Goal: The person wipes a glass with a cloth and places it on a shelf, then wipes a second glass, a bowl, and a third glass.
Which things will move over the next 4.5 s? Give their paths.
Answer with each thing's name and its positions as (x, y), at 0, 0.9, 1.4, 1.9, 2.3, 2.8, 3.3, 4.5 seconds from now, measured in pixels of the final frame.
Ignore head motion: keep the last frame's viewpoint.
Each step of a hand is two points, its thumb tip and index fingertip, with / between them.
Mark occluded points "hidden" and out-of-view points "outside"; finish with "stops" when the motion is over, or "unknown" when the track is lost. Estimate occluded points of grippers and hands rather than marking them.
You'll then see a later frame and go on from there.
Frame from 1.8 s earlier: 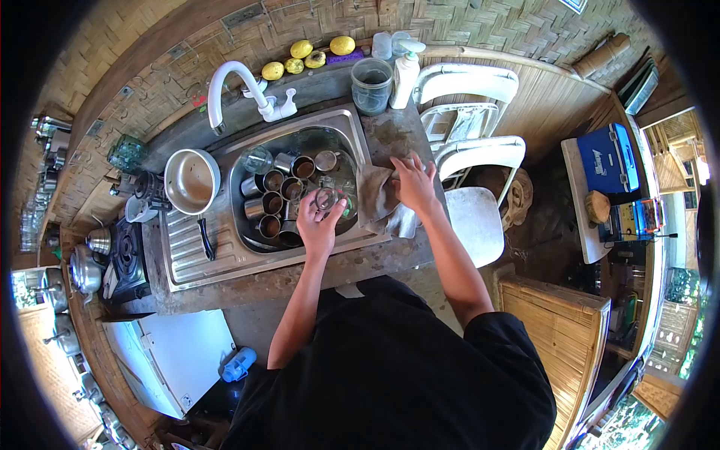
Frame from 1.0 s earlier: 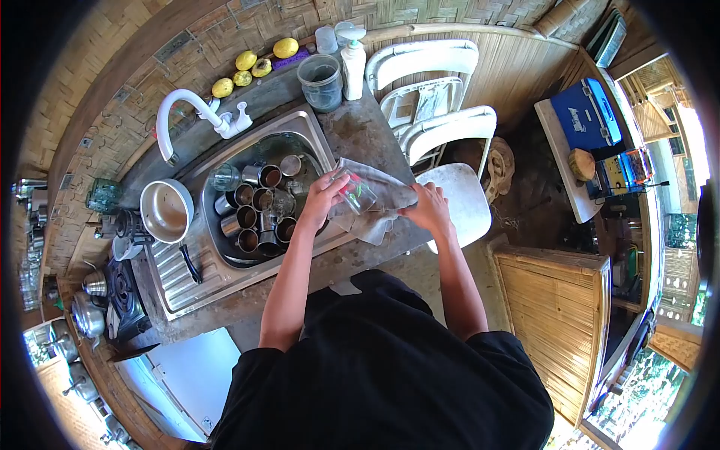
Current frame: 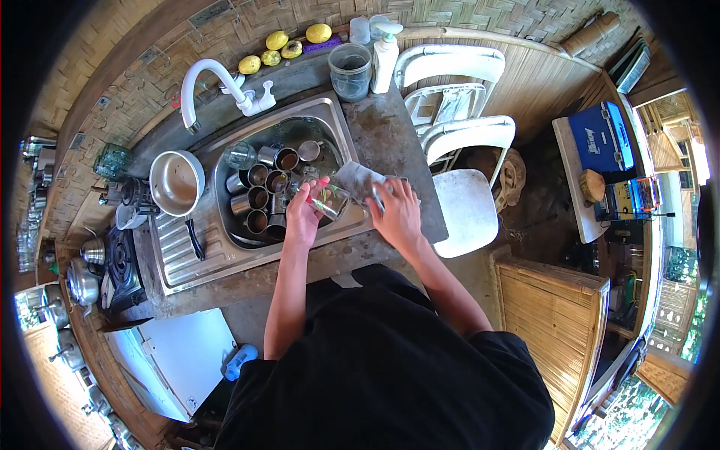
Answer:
clear glass with red rose print: (327, 199) (300, 211) (289, 221) (283, 224) (267, 224) (255, 231) (271, 221) (266, 240)
grey-brown cloth: (363, 186) (323, 251) (309, 248) (309, 249) (306, 236) (277, 243) (302, 259) (294, 256)
left hand: (304, 186)/(315, 182) (273, 197)/(292, 194) (257, 211)/(283, 204) (264, 209)/(274, 198) (231, 213)/(251, 205) (235, 214)/(239, 206) (259, 202)/(264, 201) (266, 226)/(260, 206)
right hand: (370, 204)/(376, 183) (314, 242)/(313, 224) (310, 239)/(311, 219) (313, 255)/(293, 213) (311, 237)/(309, 211) (290, 263)/(266, 229) (295, 252)/(278, 235) (295, 266)/(278, 243)

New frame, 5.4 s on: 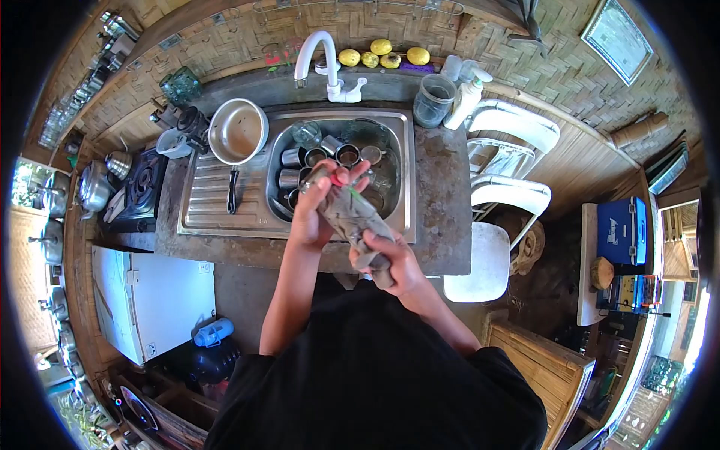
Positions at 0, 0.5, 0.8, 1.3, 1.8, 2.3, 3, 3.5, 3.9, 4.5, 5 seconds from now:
clear glass with red rose print: (340, 197) (333, 191) (315, 181) (324, 187) (289, 175) (335, 204) (335, 199) (331, 194) (337, 186) (349, 205) (341, 207)
grey-brown cloth: (359, 227) (357, 218) (349, 205) (343, 211) (394, 209) (397, 192) (346, 199) (349, 253) (345, 227) (375, 191) (350, 206)
left hand: (323, 182)/(333, 166) (324, 171)/(331, 168) (290, 155)/(304, 155) (325, 165)/(321, 161) (272, 141)/(284, 153) (310, 179)/(332, 183) (310, 186)/(337, 173) (303, 171)/(325, 163) (308, 163)/(334, 155) (325, 180)/(351, 179) (323, 184)/(340, 178)
right hand: (369, 232)/(350, 234) (362, 231)/(349, 212) (361, 219)/(349, 213) (341, 234)/(334, 213) (411, 210)/(398, 202) (416, 194)/(386, 195) (331, 211)/(342, 171) (343, 261)/(331, 241) (338, 249)/(327, 232) (363, 199)/(368, 180) (347, 231)/(337, 215)

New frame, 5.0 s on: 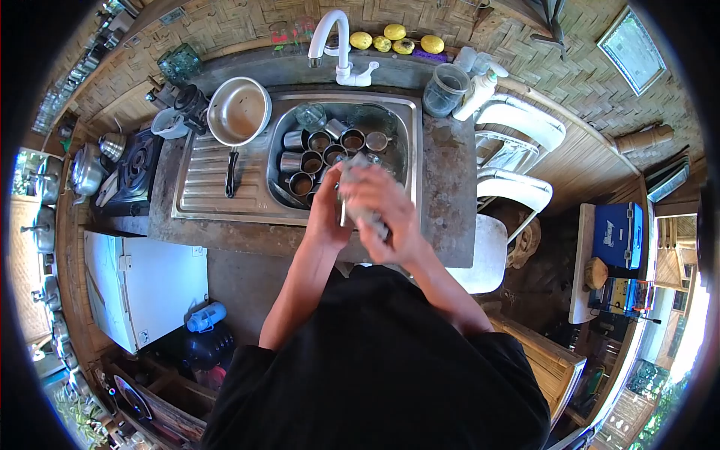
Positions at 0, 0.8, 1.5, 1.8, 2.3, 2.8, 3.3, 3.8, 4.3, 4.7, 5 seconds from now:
clear glass with red rose print: (351, 196) (348, 182) (366, 179) (389, 181) (383, 185) (383, 183) (392, 173) (387, 172) (390, 166) (377, 176) (379, 179)
grey-brown cloth: (367, 197) (377, 192) (346, 210) (362, 203) (368, 198) (366, 204) (373, 187) (373, 170) (365, 189) (353, 188) (371, 199)
left hand: (334, 170)/(350, 165) (329, 156)/(345, 153) (334, 175)/(353, 160) (340, 173)/(337, 151) (364, 175)/(361, 158) (352, 163)/(367, 159) (371, 158)/(375, 156) (378, 151)/(374, 152) (348, 146)/(379, 147) (333, 138)/(372, 141) (345, 151)/(376, 153)
right hand: (362, 223)/(353, 206) (367, 206)/(359, 175) (374, 183)/(362, 167) (387, 178)/(392, 159) (393, 169)/(383, 154) (401, 174)/(392, 155) (386, 212)/(403, 144) (360, 200)/(387, 146) (409, 165)/(398, 132) (396, 173)/(381, 143) (386, 168)/(381, 145)

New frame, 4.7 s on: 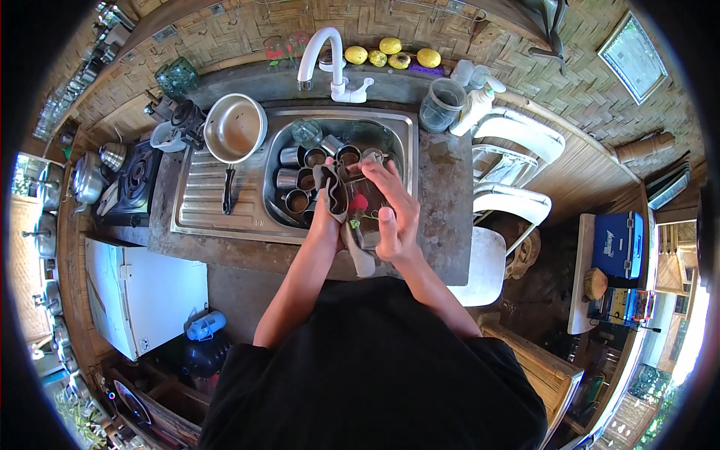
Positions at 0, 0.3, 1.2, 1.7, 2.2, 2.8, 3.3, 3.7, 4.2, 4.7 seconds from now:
clear glass with red rose print: (364, 207) (369, 206) (368, 190) (354, 198) (362, 231) (385, 236) (380, 224) (371, 245) (390, 216) (365, 200)
grey-brown cloth: (344, 214) (362, 224) (360, 230) (346, 210) (333, 222) (359, 238) (367, 240) (359, 254) (368, 257) (347, 193)
left hand: (324, 164)/(363, 165) (335, 177)/(368, 177) (340, 174)/(363, 173) (316, 163)/(345, 165) (346, 185)/(352, 187) (381, 206)/(374, 205) (387, 214)/(368, 210) (356, 184)/(382, 203) (355, 206)/(384, 214) (315, 174)/(361, 174)
right hand: (383, 205)/(369, 172) (374, 199)/(369, 175) (353, 210)/(375, 162) (368, 210)/(370, 187) (372, 219)/(384, 212) (414, 190)/(404, 223) (414, 197)/(396, 220) (401, 219)/(386, 242) (425, 185)/(412, 217) (367, 233)/(358, 214)

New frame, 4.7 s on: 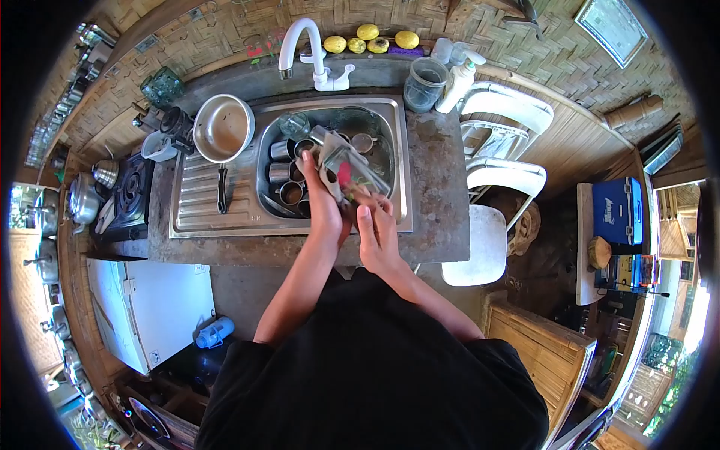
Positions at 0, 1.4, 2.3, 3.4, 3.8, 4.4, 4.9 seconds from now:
clear glass with red rose print: (356, 177) (404, 176) (367, 169) (457, 195) (388, 167) (221, 98) (230, 56)
grey-brown cloth: (336, 171) (382, 176) (353, 164) (424, 187) stops
left hand: (304, 156)/(349, 153) (359, 146)/(388, 148) (316, 147)/(345, 138) (439, 178)/(425, 150) (393, 184)/(381, 156) (223, 106)/(210, 91) (231, 60)/(224, 55)
right hand: (361, 209)/(350, 192) (432, 172)/(408, 178) (384, 187)/(366, 181) (479, 202)/(466, 198) (419, 179)/(408, 173) (230, 109)/(226, 83) (232, 65)/(235, 53)

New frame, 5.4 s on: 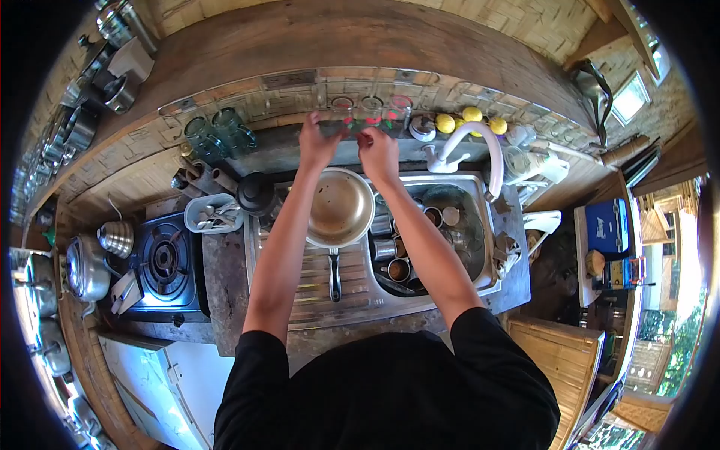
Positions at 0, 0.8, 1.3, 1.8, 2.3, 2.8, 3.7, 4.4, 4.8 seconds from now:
grey-brown cloth: (505, 252) (505, 252) (505, 252) (505, 252) (505, 252) (504, 256) (510, 256) (497, 274) (487, 283)
small clear glass: (393, 200) (393, 200) (388, 199) (412, 195) (462, 255) (481, 254) (476, 273) stops
left hand: (345, 127)/(317, 112) (424, 279)/(422, 275) (442, 267)/(438, 262) (430, 271)/(423, 266) (479, 264)/(462, 242) (504, 259)/(494, 241) (501, 275)/(485, 263) (489, 268)/(483, 262) (503, 279)/(496, 274)
right hand: (360, 135)/(361, 136) (454, 270)/(452, 266) (398, 207)/(396, 181) (422, 199)/(422, 171) (483, 270)/(482, 239) (513, 274)/(511, 259) (512, 277)/(514, 265) (512, 291)/(516, 273) (503, 309)/(502, 291)

